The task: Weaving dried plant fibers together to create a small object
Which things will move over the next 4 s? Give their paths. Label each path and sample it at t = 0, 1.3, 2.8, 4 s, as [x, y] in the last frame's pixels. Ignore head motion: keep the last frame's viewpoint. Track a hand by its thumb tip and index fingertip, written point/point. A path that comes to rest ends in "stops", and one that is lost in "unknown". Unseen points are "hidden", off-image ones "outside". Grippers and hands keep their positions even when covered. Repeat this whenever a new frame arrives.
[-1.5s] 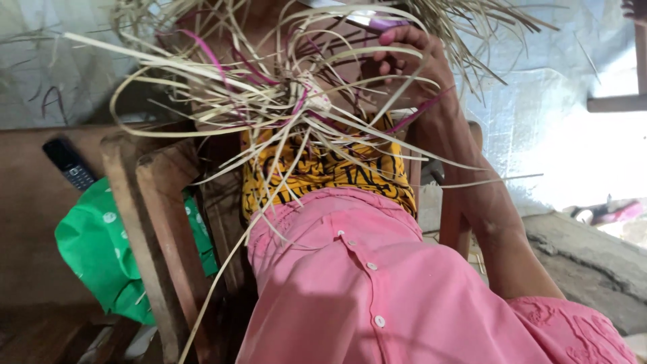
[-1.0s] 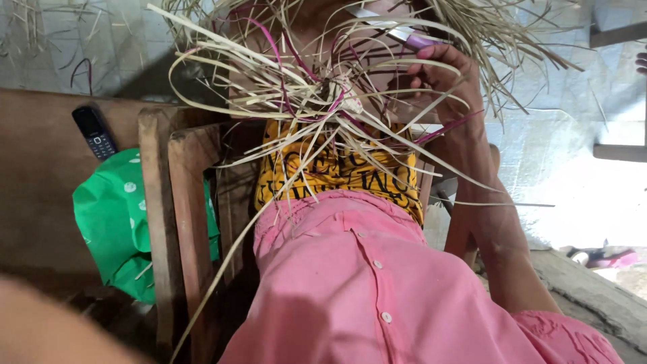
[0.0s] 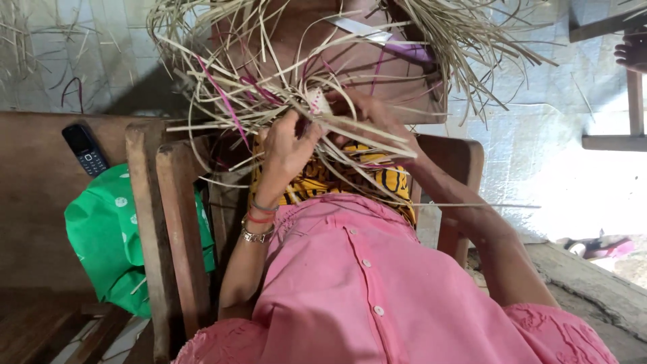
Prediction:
small woven straw basket with loose beige and magenta strands: [308, 104] [289, 126] [302, 144] [307, 142]
left hand: [321, 124]/[313, 126] [279, 134]/[284, 105] [287, 128]/[307, 119] [287, 128]/[309, 118]
right hand: [337, 108]/[329, 93] [291, 134]/[286, 104] [303, 171]/[294, 113] [304, 141]/[305, 115]

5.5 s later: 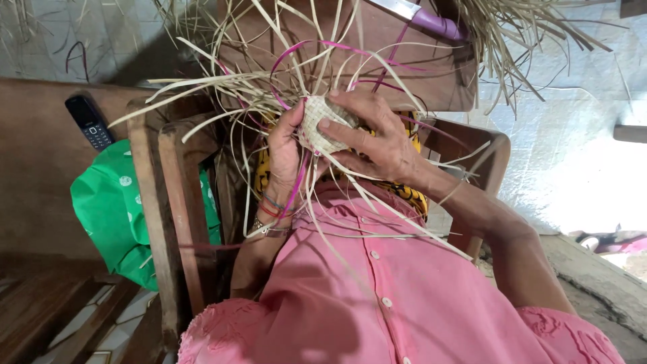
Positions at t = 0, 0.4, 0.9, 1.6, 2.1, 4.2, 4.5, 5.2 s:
small woven straw basket with loose beige and magenta strands: [326, 123] [325, 125] [324, 130] [339, 150] [332, 134] [344, 67] [352, 20] [343, 60]
left hand: [303, 106]/[329, 100] [304, 109]/[328, 102] [296, 112]/[314, 102] [323, 136]/[342, 126] [308, 112]/[328, 110] [343, 76]/[298, 88] [303, 10]/[331, 3] [346, 80]/[324, 76]
right hand: [328, 151]/[321, 126] [333, 149]/[321, 130] [338, 158]/[338, 99] [336, 146]/[335, 120] [373, 102]/[358, 96] [393, 73]/[380, 47] [362, 30]/[364, 32] [363, 52]/[364, 58]

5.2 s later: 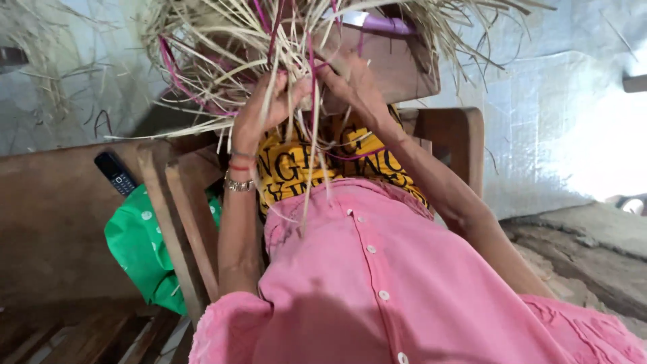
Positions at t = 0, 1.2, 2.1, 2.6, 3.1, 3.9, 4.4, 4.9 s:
small woven straw basket with loose beige and magenta strands: [301, 73] [297, 86] [305, 89] [307, 93] [306, 97] [301, 89] stops
left hand: [308, 89]/[289, 90] [289, 95]/[289, 91] [298, 95]/[301, 97] [308, 106]/[304, 107] [305, 102]/[298, 96] [301, 93]/[305, 86] stops
right hand: [314, 63]/[320, 68] [311, 101]/[306, 93] [333, 136]/[338, 135] [317, 21]/[323, 30] unknown

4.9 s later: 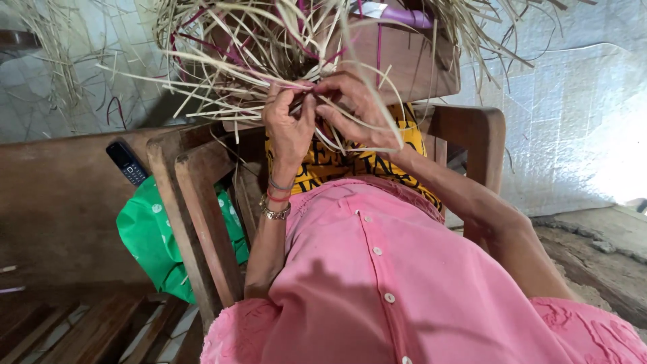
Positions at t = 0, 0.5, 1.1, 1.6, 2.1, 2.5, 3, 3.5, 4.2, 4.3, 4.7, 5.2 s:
small woven straw basket with loose beige and magenta strands: [311, 89] [313, 90] [313, 89] [318, 84] [311, 84] [317, 88] [319, 85] [320, 90] [331, 88] [333, 85] [330, 82] [328, 80]
left hand: [307, 93]/[311, 88] [315, 96]/[316, 91] [320, 92]/[314, 89] [320, 93]/[312, 91] [301, 84]/[302, 88] [303, 94]/[308, 93] [313, 89]/[309, 90] [312, 102]/[316, 101] [332, 110]/[331, 97] [337, 102]/[333, 98] [328, 94]/[325, 85] [322, 95]/[322, 83]
right hand: [320, 108]/[315, 92] [324, 94]/[323, 89] [325, 104]/[331, 97] [309, 169]/[303, 167] [324, 94]/[318, 73] [331, 101]/[332, 91] [335, 107]/[335, 102] [325, 114]/[332, 123] [346, 89]/[345, 89] [353, 87]/[351, 88] [438, 97]/[436, 98] [338, 95]/[333, 82]

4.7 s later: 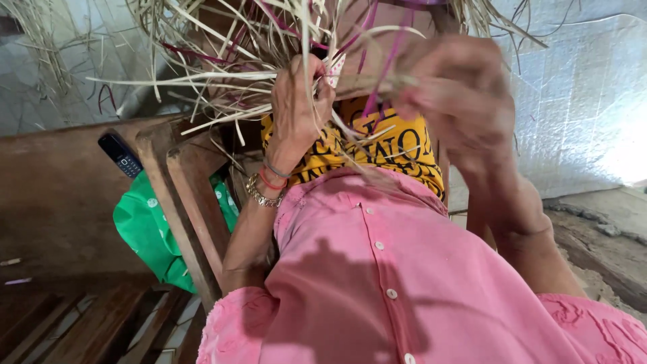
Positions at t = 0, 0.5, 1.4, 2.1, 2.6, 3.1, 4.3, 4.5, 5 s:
small woven straw basket with loose beige and magenta strands: [323, 69] [321, 66] [322, 69] [324, 70] [330, 71] [327, 79] [301, 103] [300, 102] [307, 100]
left hand: [323, 80]/[319, 70] [315, 83]/[315, 69] [318, 75]/[313, 72] [320, 74]/[324, 70] [329, 61]/[322, 74] [305, 75]/[307, 77] [174, 99]/[94, 104] [150, 103]/[49, 112] [320, 115]/[298, 111]
right hand: [442, 87]/[440, 88] [333, 83]/[327, 68] [395, 64]/[380, 62] [330, 94]/[330, 81] [383, 118]/[371, 79] [377, 149]/[375, 145] [350, 110]/[343, 106] [326, 109]/[326, 100] [323, 105]/[316, 103]

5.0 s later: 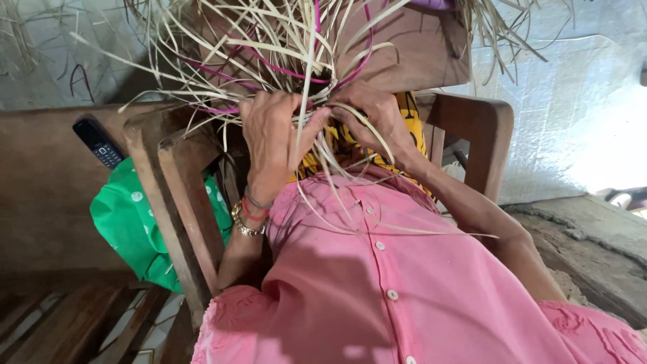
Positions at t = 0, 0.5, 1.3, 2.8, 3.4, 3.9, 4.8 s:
small woven straw basket with loose beige and magenta strands: [317, 99] [316, 89] [317, 86] [318, 80] [313, 82] [305, 76] [310, 67]
left hand: [330, 115]/[307, 110] [306, 104]/[307, 104] [312, 97]/[309, 96] [318, 90]/[319, 86] [313, 88]/[308, 80] [305, 79]/[300, 64] [308, 75]/[304, 74]
right hand: [334, 105]/[327, 102] [328, 110]/[322, 95] [324, 107]/[325, 103] [331, 88]/[331, 82] [335, 98]/[331, 92] [323, 75]/[312, 60] [318, 71]/[321, 40]

